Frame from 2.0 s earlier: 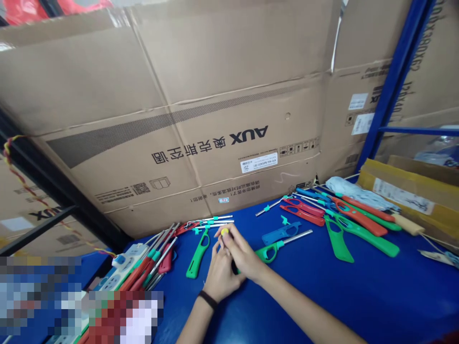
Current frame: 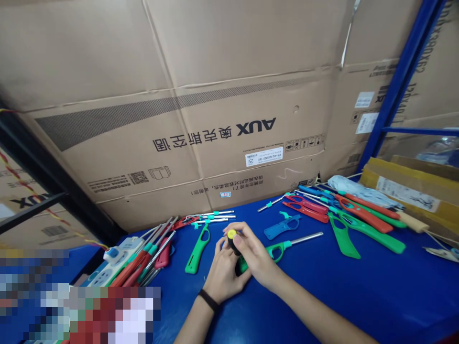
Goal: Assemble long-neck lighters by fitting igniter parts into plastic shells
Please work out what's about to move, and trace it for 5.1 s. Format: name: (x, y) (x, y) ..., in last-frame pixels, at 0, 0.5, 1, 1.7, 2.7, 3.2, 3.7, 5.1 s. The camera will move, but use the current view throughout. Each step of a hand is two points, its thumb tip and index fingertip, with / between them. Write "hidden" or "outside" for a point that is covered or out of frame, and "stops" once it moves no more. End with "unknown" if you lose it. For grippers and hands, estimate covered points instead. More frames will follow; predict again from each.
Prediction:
black and yellow screwdriver: (234, 245) (237, 241) (235, 243) (241, 255) (322, 251) (317, 263) (319, 263) (288, 253)
green long-neck lighter: (274, 251) (274, 251) (275, 251) (272, 247) (190, 267) (135, 261) (149, 250) (100, 313)
left hand: (249, 266)/(252, 252) (250, 266)/(253, 250) (249, 265)/(253, 248) (249, 266)/(251, 257) (172, 310)/(172, 296) (125, 279)/(112, 280) (167, 257)/(162, 251) (202, 242)/(176, 246)
right hand: (236, 236)/(230, 236) (235, 234)/(235, 231) (238, 232)/(227, 236) (224, 252)/(246, 248) (296, 243)/(293, 245) (289, 258)/(288, 261) (288, 259)/(289, 262) (263, 258)/(265, 257)

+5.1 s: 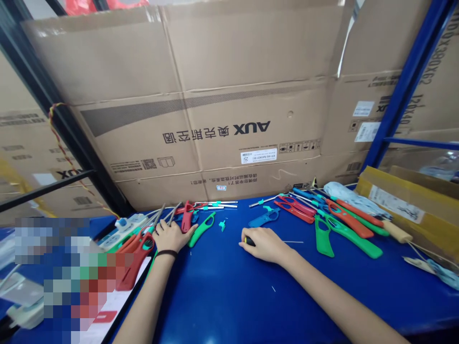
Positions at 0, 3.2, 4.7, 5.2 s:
green long-neck lighter: (108, 263) (124, 280) (124, 292) (118, 301)
bunch of clear gas cartridges: hidden (205, 262) (220, 259) (226, 254)
left hand: (195, 226)/(173, 226) (154, 240)/(157, 219) (152, 301)/(106, 291) (199, 227)/(185, 216)
right hand: (242, 243)/(245, 244) (198, 271)/(196, 268) (210, 271)/(213, 261) (238, 236)/(234, 237)

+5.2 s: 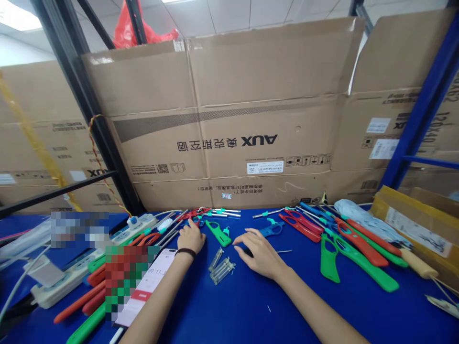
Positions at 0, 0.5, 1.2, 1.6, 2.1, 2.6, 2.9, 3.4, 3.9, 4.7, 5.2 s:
red lighter shell half with slot: (194, 219) (221, 221) (258, 275) (257, 273) (258, 275) (254, 268) (254, 269) (252, 267) (253, 270) (261, 291) (261, 291)
crimson lighter shell half: (301, 227) (301, 227) (301, 227) (301, 227) (297, 222) (294, 213) (299, 204) (251, 226) (261, 251) (266, 269) (266, 269)
bright red lighter shell half: (305, 222) (305, 222) (292, 221) (283, 224) (273, 225) stops
bunch of clear gas cartridges: (221, 268) (221, 268) (221, 268) (221, 268) (221, 268) (221, 268) (221, 268) (221, 268) (221, 268) (221, 268) (220, 256)
left hand: (201, 233)/(189, 220) (219, 227)/(218, 214) (247, 256)/(243, 267) (251, 288)/(247, 272) (246, 283)/(247, 269) (244, 277)/(242, 264) (243, 280)/(243, 263) (240, 274)/(240, 260) (236, 279)/(236, 265) (219, 242)/(219, 247) (224, 262)/(225, 259)
right hand: (237, 247)/(232, 247) (245, 242)/(232, 225) (290, 232)/(289, 223) (285, 231)/(284, 223) (302, 228)/(306, 217) (298, 220)/(300, 210) (303, 213)/(302, 200) (264, 229)/(259, 225) (275, 252)/(274, 257) (267, 254)/(267, 256) (262, 250)/(260, 248)

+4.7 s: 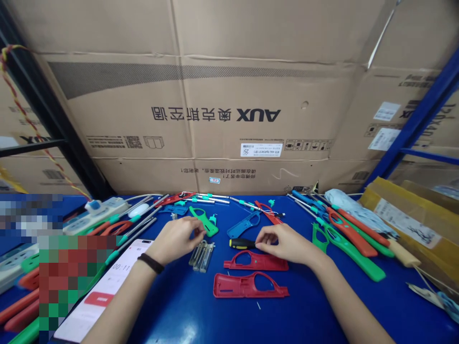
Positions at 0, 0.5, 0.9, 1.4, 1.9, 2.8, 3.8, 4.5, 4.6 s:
metal igniter tube with teal collar and wires: (243, 203) (243, 203) (243, 203) (243, 203) (249, 208) (231, 224) (277, 214) (281, 210) (290, 218)
left hand: (204, 233)/(204, 237) (208, 255)/(210, 252) (214, 231)/(216, 221) (223, 238)/(222, 233) (225, 235)/(226, 232) (233, 228)/(244, 247) (232, 225)/(239, 233) (240, 245)/(239, 237) (242, 250)/(243, 241)
right hand: (259, 246)/(258, 248) (253, 242)/(250, 239) (251, 237)/(247, 239) (267, 220)/(263, 209) (264, 213)/(263, 215) (237, 232)/(227, 233) (264, 207)/(258, 205) (261, 218)/(259, 207) (266, 227)/(265, 212)

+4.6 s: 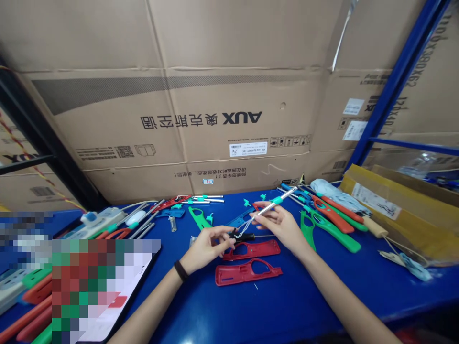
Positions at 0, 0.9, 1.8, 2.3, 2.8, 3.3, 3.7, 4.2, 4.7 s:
metal igniter tube with teal collar and wires: (273, 204) (291, 268) (295, 267) (291, 260) (306, 272) (305, 275) (303, 273) (305, 278) (296, 264)
left hand: (237, 240)/(238, 233) (244, 260)/(244, 269) (245, 260)/(244, 263) (242, 269)/(248, 258) (236, 264)/(243, 265) (240, 262)/(242, 266) (239, 266)/(244, 266) (241, 271)/(244, 273) (239, 274)/(248, 261)
right hand: (255, 216)/(256, 204) (301, 270)/(301, 267) (265, 270)/(257, 270) (265, 263)/(266, 273) (266, 276)/(262, 281) (264, 275)/(258, 280) (264, 277)/(258, 281) (264, 274)/(260, 275) (266, 270)/(260, 262)

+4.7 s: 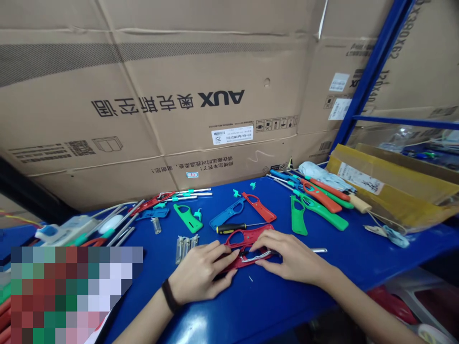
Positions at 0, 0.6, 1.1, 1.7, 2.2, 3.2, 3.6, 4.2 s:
metal igniter tube with teal collar and wires: (290, 251) (281, 243) (281, 244) (281, 244) (283, 245) stops
left hand: (233, 270)/(241, 254) (228, 264)/(236, 253) (227, 264)/(234, 255) (229, 265)/(236, 253) (238, 266)/(247, 263) (240, 262)/(241, 259) (241, 261)/(242, 264) (240, 265)/(243, 267)
right hand: (260, 261)/(253, 254) (259, 249)/(258, 251) (260, 247)/(259, 247) (261, 254)/(257, 253) (259, 259)/(252, 260) stops

